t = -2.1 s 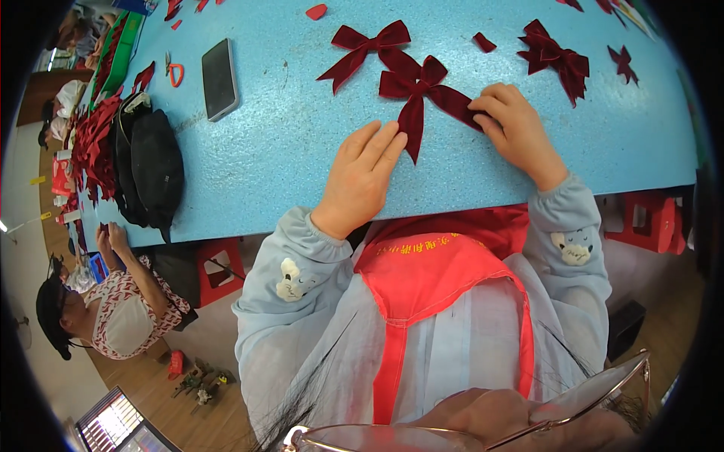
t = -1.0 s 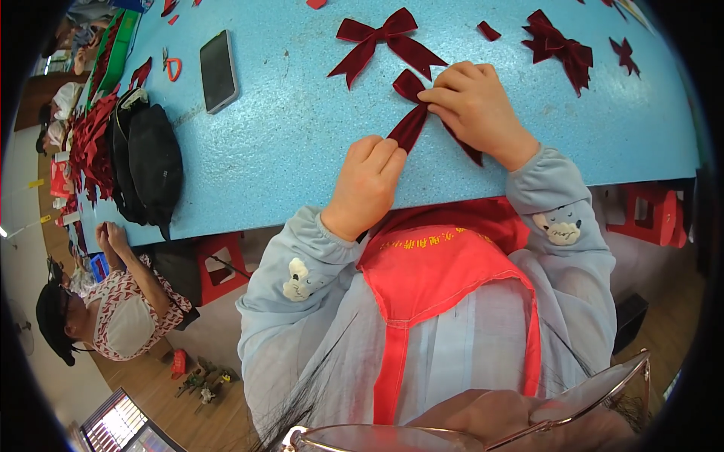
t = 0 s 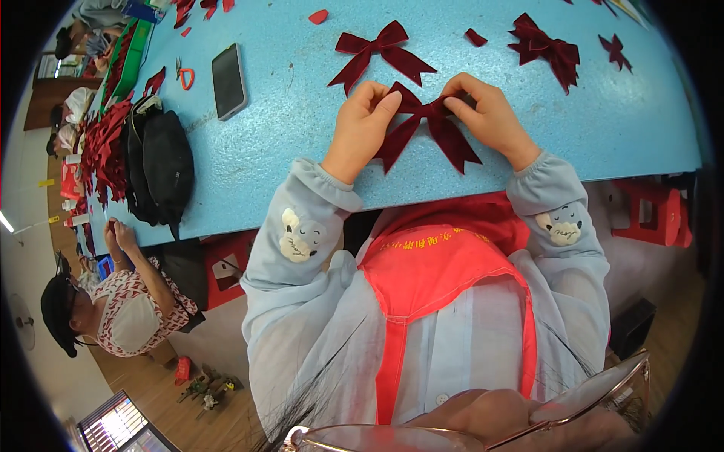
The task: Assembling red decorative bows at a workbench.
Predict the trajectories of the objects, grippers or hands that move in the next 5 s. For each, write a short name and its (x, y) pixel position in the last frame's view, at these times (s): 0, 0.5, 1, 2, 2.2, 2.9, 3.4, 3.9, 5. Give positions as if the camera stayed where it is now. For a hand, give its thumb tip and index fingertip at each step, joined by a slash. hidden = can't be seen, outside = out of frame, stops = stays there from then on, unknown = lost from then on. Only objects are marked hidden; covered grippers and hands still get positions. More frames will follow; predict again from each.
dark red velvet ribbon bow: (425, 111) (429, 103) (434, 103) (443, 106) (451, 108) (458, 112) (459, 117) (459, 113) (460, 94)
left hand: (401, 99)/(399, 101) (421, 99)/(428, 95) (425, 98)/(430, 95) (435, 98)/(437, 94) (445, 104)/(445, 98) (457, 108)/(460, 109) (459, 109)/(463, 115) (458, 106)/(467, 110) (457, 100)/(457, 115)
right hand: (453, 106)/(449, 95) (461, 103)/(449, 78) (462, 98)/(449, 80) (463, 91)/(453, 80) (461, 89)/(450, 80) (463, 95)/(457, 89) (466, 90)/(461, 88) (472, 87)/(472, 86) (469, 75)/(463, 82)

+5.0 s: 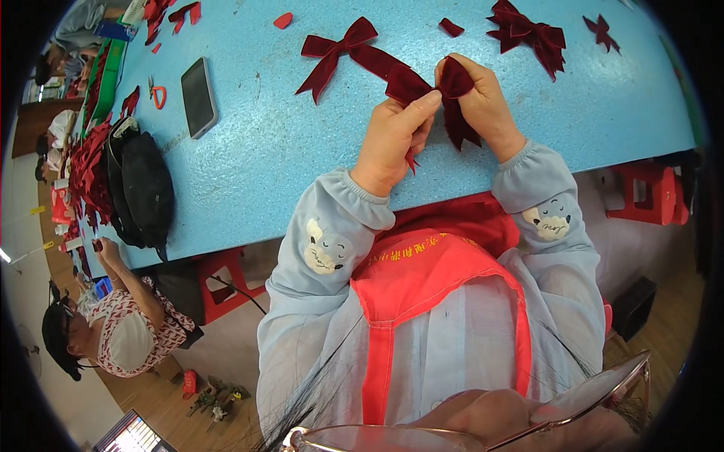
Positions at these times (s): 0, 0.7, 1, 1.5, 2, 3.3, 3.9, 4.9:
dark red velvet ribbon bow: (436, 92) (435, 100) (444, 87) (448, 88) (443, 105) (440, 100) (430, 90) (419, 64)
left hand: (433, 98)/(433, 114) (430, 98)/(434, 90) (409, 97)/(413, 76) (415, 97)/(422, 84) (423, 98)/(439, 81) (424, 80)/(436, 89) (413, 67)/(422, 80) (395, 45)/(407, 60)
right hand: (444, 70)/(438, 77) (445, 72)/(440, 72) (458, 59)/(453, 68) (459, 57)/(454, 69) (455, 72)/(449, 82) (453, 85)/(453, 90) (437, 66)/(439, 70) (429, 37)/(424, 40)

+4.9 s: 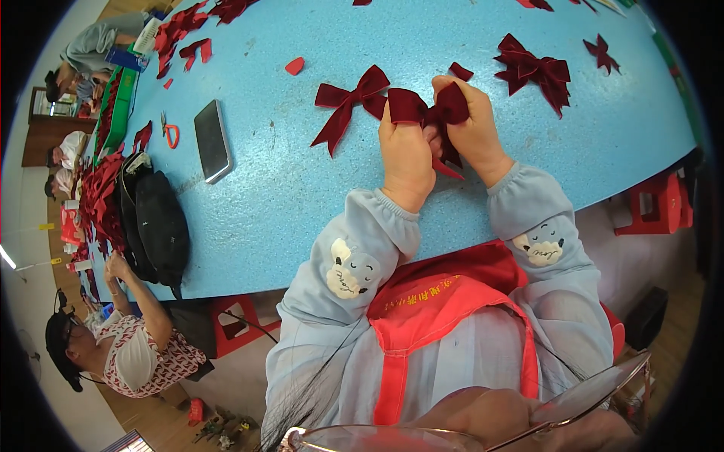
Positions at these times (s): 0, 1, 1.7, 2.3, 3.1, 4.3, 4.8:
dark red velvet ribbon bow: (431, 115) (428, 119) (429, 122) (414, 122) (433, 118) (416, 114) (425, 115)
left hand: (408, 97)/(419, 111) (395, 86)/(410, 109) (389, 86)/(408, 116) (381, 86)/(400, 108) (420, 102)/(430, 115) (399, 97)/(411, 107) (393, 100)/(402, 91)
right hand: (441, 88)/(435, 90) (439, 99)/(435, 95) (439, 114)/(436, 105) (423, 118)/(421, 112) (445, 102)/(444, 99) (427, 115)/(422, 102) (434, 107)/(431, 94)

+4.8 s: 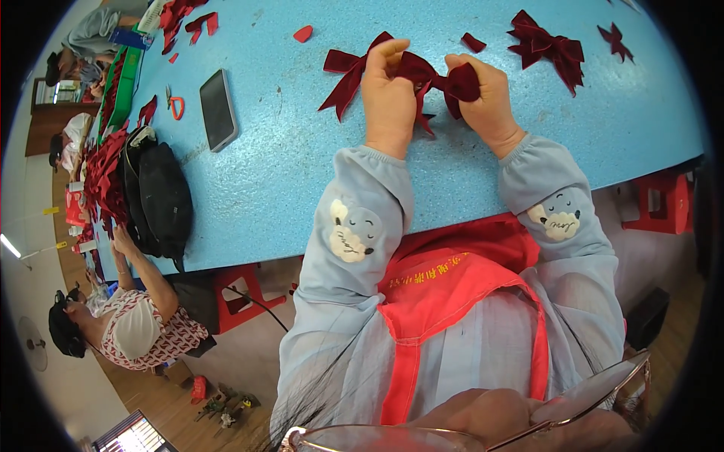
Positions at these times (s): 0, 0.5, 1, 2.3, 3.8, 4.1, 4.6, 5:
dark red velvet ribbon bow: (438, 81) (434, 80) (434, 82) (448, 87) stops
left hand: (405, 66)/(414, 58) (418, 81)/(422, 62) (417, 77)/(418, 64) (446, 80)/(450, 74) (450, 83)/(457, 82) (449, 76)/(454, 74) (442, 73)/(453, 77) (448, 76)/(454, 80)

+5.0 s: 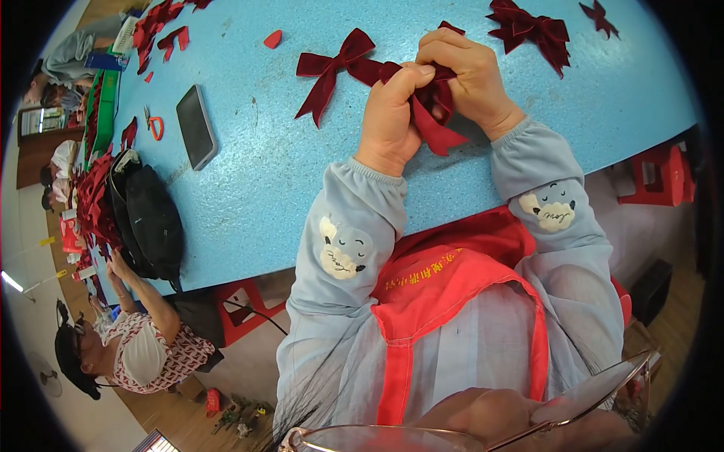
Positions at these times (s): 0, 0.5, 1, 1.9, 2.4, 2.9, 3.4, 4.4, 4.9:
dark red velvet ribbon bow: (431, 82) (435, 82) (421, 65) (432, 52) (437, 50) (429, 57) (438, 55) (438, 53) (425, 53)
left hand: (425, 69)/(432, 73) (433, 70)/(439, 73) (420, 59)/(426, 65) (425, 70)/(434, 72) (420, 67)/(430, 63) (417, 68)/(429, 61) (437, 76)/(449, 81) (435, 56)/(432, 58) (397, 50)/(409, 55)
right hand: (430, 65)/(421, 56) (439, 61)/(429, 58) (428, 51)/(417, 47) (448, 29)/(434, 32) (450, 30)/(436, 35) (439, 44)/(427, 49) (453, 31)/(438, 43) (448, 22)/(429, 23) (439, 20)/(419, 37)

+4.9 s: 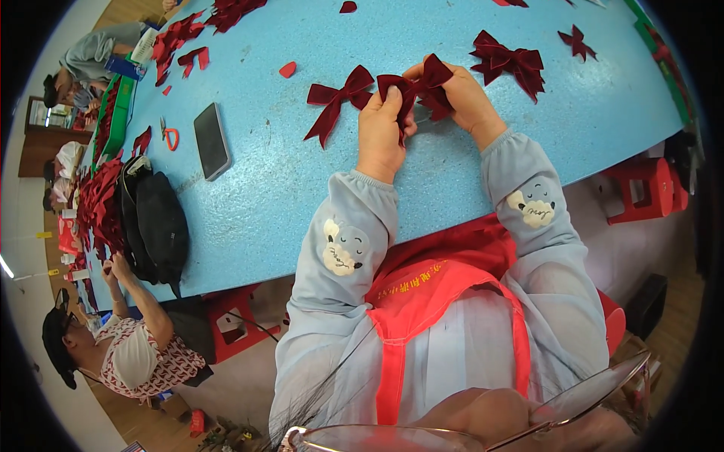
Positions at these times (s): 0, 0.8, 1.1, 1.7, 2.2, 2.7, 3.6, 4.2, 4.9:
dark red velvet ribbon bow: (416, 87) (383, 77) (379, 71) (410, 75) (416, 55) (383, 82) (385, 83) (397, 90) (396, 90)
left hand: (393, 84)/(403, 89) (376, 80)/(381, 89) (369, 76)/(373, 84) (401, 85)/(404, 88) (371, 98)/(370, 87) (369, 80)/(383, 80) (369, 79)/(391, 83) (388, 82)/(403, 88) (383, 82)/(399, 92)
right hand: (429, 59)/(411, 74) (417, 75)/(407, 76) (431, 88)/(418, 86) (424, 74)/(418, 79) (432, 65)/(424, 72) (436, 61)/(422, 67) (432, 67)/(420, 62) (420, 80)/(411, 63) (427, 75)/(417, 63)

